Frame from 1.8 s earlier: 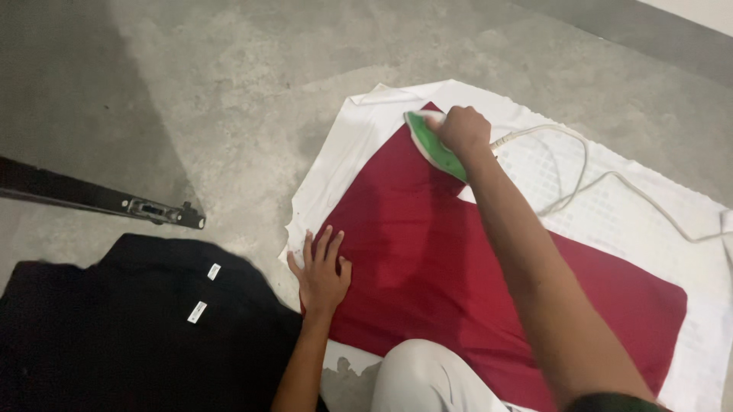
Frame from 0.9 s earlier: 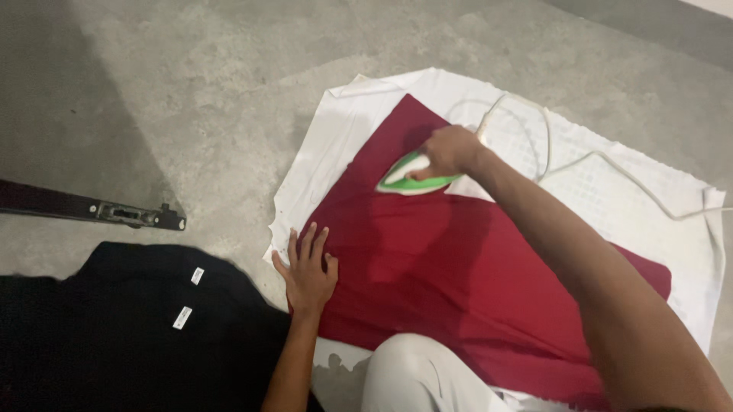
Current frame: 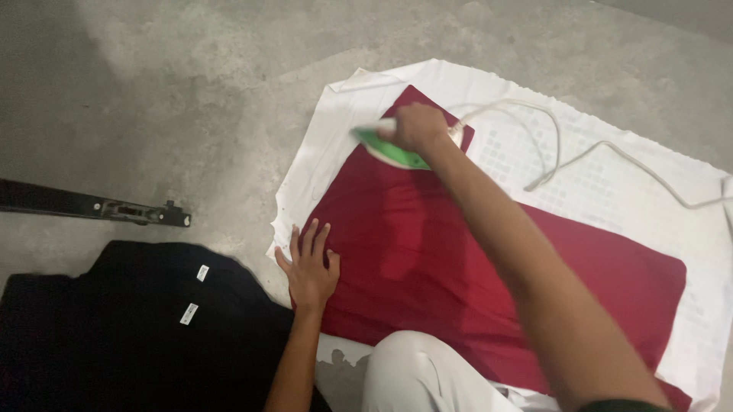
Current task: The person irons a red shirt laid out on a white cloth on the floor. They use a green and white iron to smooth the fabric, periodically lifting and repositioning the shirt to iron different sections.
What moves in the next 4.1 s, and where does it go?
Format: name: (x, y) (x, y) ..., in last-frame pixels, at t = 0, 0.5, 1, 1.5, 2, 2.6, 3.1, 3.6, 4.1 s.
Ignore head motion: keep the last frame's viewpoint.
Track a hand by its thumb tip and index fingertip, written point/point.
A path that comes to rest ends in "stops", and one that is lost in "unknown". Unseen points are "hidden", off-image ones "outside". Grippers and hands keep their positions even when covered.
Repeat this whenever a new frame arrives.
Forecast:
green and white iron: (405, 144) (499, 163) (556, 264) (446, 241) (600, 307) (635, 319) (554, 259) (597, 304) (616, 270)
right hand: (377, 135)/(403, 128) (484, 142)/(511, 150) (538, 251)/(563, 254) (416, 247)/(439, 233) (587, 304)/(607, 302) (619, 313)/(654, 325) (525, 250)/(556, 256) (574, 302)/(597, 300) (594, 254)/(621, 258)

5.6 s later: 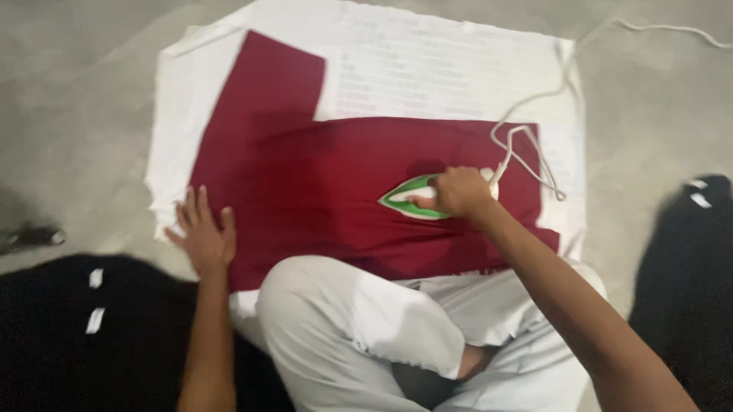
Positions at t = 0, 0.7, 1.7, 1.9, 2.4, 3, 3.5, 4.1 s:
green and white iron: (435, 195) (301, 178) (446, 194) (486, 203) (382, 184) (479, 203) (547, 178) (557, 32)
left hand: (225, 214)/(202, 188) (233, 219)/(187, 179) (239, 219)/(182, 176) (238, 221)/(182, 176) (241, 208)/(188, 178) stops
right hand: (412, 202)/(435, 193) (264, 185)/(297, 170) (428, 202)/(454, 192) (468, 206)/(490, 199) (351, 189)/(385, 184) (453, 204)/(490, 207) (542, 151)/(567, 171) (565, 59)/(546, 57)

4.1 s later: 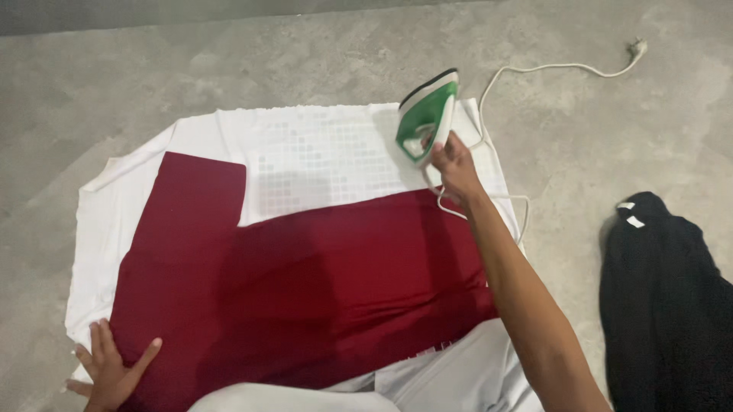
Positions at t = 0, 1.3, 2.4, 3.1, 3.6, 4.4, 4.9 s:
green and white iron: (427, 117) (441, 108) stops
red shirt: (295, 295) (302, 288) (297, 307) (273, 220) (279, 219) (268, 194) (277, 224)
left hand: (161, 341)/(99, 322) (150, 312)/(134, 316) (64, 323)/(57, 321) (59, 185)/(33, 184) (165, 316)/(144, 311) (172, 271)/(158, 269) outside
right hand: (436, 143)/(426, 139) (455, 266)/(483, 248) (473, 218)/(472, 213) (413, 165)/(435, 177) (437, 271)/(458, 261) (438, 243)/(443, 248) (449, 278)/(459, 271)

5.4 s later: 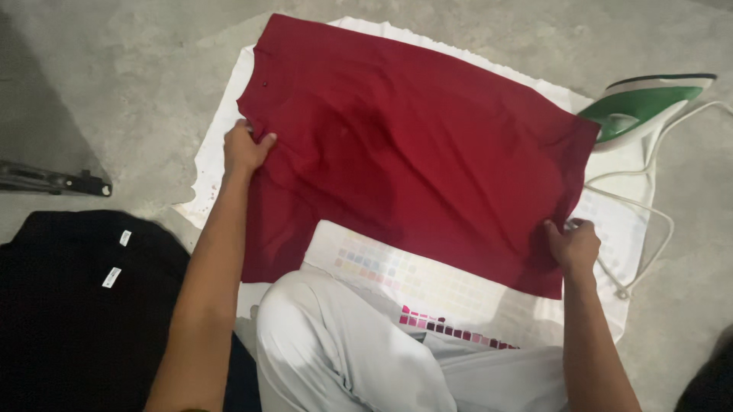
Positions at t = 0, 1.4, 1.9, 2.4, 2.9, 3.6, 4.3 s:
green and white iron: (639, 109) (639, 109) (639, 109) (639, 109) (714, 70) (310, 193) (293, 181)
red shirt: (410, 154) (412, 142) (405, 137) stops
left hand: (274, 135)/(254, 127) (251, 133)/(242, 121) (246, 170)/(233, 144) (329, 186)/(324, 147) (262, 261)/(262, 231) (267, 267)/(263, 240) (263, 270)/(261, 246)
right hand: (547, 220)/(576, 223) (530, 254)/(563, 235) (516, 245)/(544, 220) (616, 136)/(646, 141) (682, 50)/(694, 63) (285, 181)/(306, 166) (264, 164)/(287, 151)

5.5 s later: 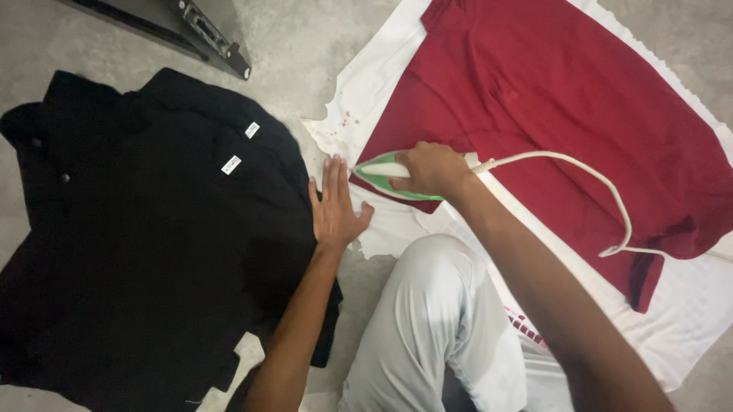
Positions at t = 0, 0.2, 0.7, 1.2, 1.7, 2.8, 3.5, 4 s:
green and white iron: (408, 176) (407, 178) (430, 195) (441, 146) (430, 132) outside outside outside
red shirt: (547, 114) (547, 114) (547, 114) (547, 114) (547, 114) (547, 114) (522, 119) (540, 133)
left hand: (364, 205)/(344, 161) (364, 204)/(345, 162) (366, 207)/(365, 170) (370, 203)/(367, 177) (371, 204)/(382, 182) (345, 241)/(357, 209) (648, 261)/(651, 261) (606, 281)/(641, 272)
right hand: (387, 183)/(403, 168) (383, 187)/(403, 171) (409, 192)/(431, 186) (432, 119)/(454, 128) (423, 102)/(440, 107) outside outside outside

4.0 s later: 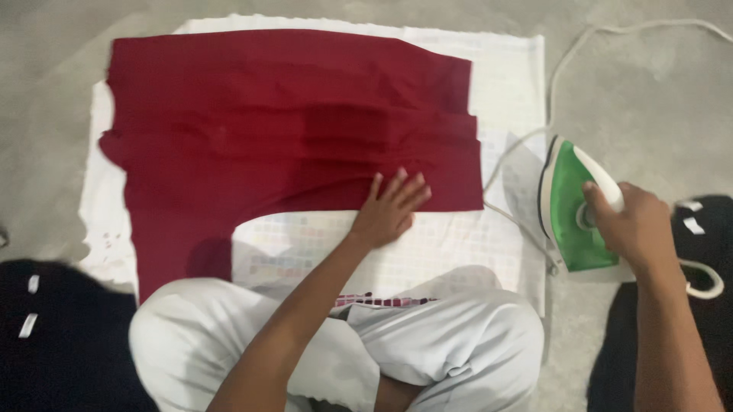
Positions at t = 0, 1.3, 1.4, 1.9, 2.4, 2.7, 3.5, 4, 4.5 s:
green and white iron: (582, 206) (358, 175) (338, 192) (436, 204) (454, 201) (410, 214) (386, 176) (303, 180) (247, 195)
left hand: (414, 215)/(429, 190) (201, 294)/(186, 268) (203, 295)/(185, 269) (187, 288)/(177, 269) (189, 295)/(181, 269) (172, 241)/(152, 217) (171, 253)/(134, 237) (165, 261)/(141, 237) (150, 271)/(136, 243)
right hand: (589, 184)/(602, 219) (330, 162)/(358, 160) (319, 191)/(344, 183) (416, 215)/(446, 205) (441, 210)/(468, 202) (392, 228)/(420, 215) (357, 159)/(397, 162) (273, 169)/(311, 163) (211, 195)/(257, 179)

